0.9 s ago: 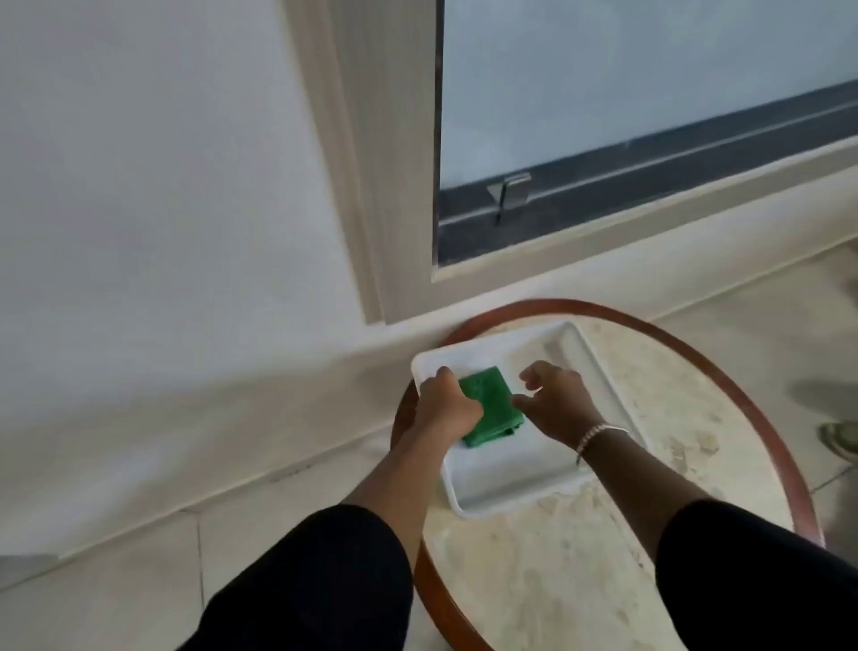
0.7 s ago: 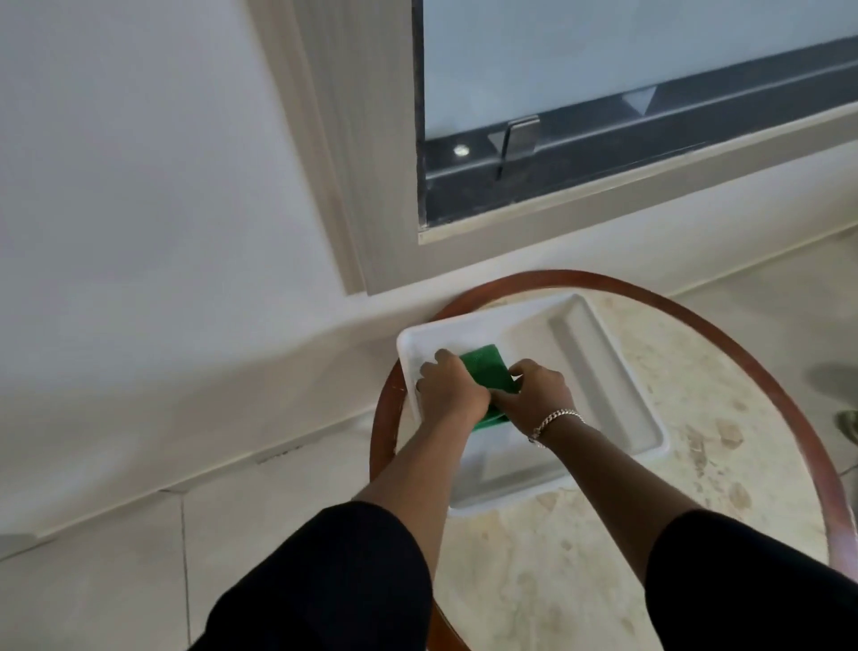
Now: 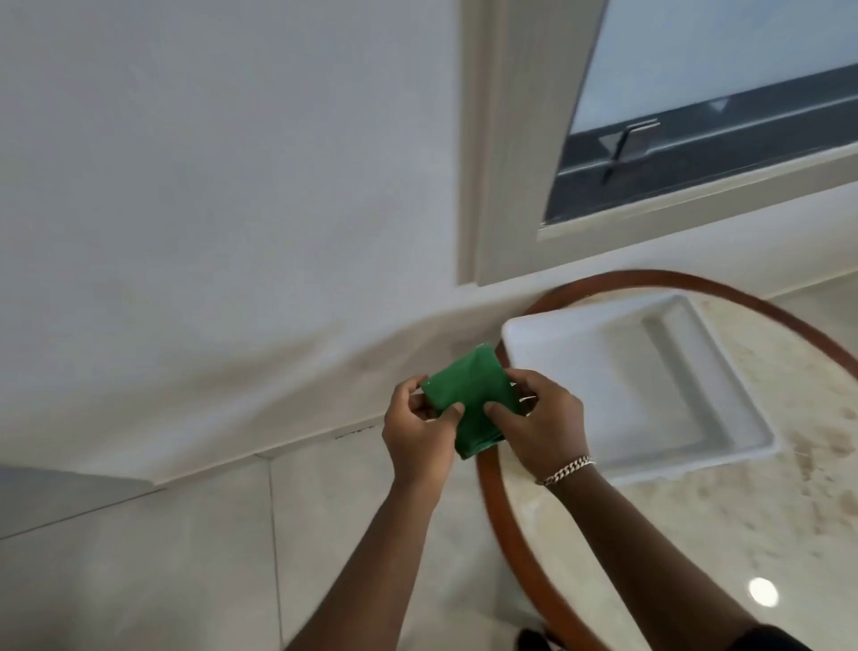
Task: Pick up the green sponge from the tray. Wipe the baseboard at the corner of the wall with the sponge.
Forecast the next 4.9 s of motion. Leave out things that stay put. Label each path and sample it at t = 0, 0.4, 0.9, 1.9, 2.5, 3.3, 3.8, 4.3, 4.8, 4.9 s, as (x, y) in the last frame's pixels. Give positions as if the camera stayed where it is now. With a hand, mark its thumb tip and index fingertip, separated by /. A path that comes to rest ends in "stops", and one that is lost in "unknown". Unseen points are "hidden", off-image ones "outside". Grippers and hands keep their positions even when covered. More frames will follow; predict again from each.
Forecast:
green cloth-like sponge: (473, 399) (349, 476) (364, 452) (384, 435) (379, 435) (344, 449) (336, 452) (325, 455) stops
left hand: (461, 408)/(434, 380) (336, 486)/(327, 462) (351, 472)/(344, 451) (328, 478)/(312, 453) (321, 481)/(305, 455) (312, 488)/(295, 462) stops
right hand: (491, 408)/(498, 376) (362, 479)/(373, 455) (378, 453)/(378, 440) (377, 442)/(392, 428) (367, 439)/(387, 429) (341, 456)/(353, 446) (332, 458)/(342, 446) (320, 465)/(332, 451) (312, 463)/(327, 446) (317, 462)/(328, 445)

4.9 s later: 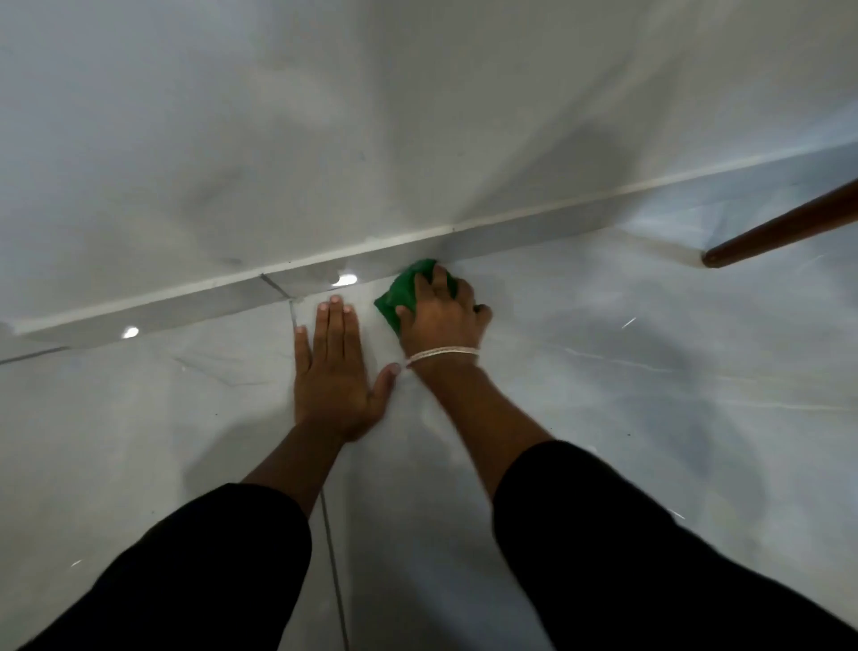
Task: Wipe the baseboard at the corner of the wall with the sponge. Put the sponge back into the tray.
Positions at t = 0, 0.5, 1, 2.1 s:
green cloth-like sponge: (414, 295) (392, 296) (408, 291) hidden
right hand: (403, 310)/(425, 277) (380, 311)/(410, 287) (397, 302)/(421, 286) unknown

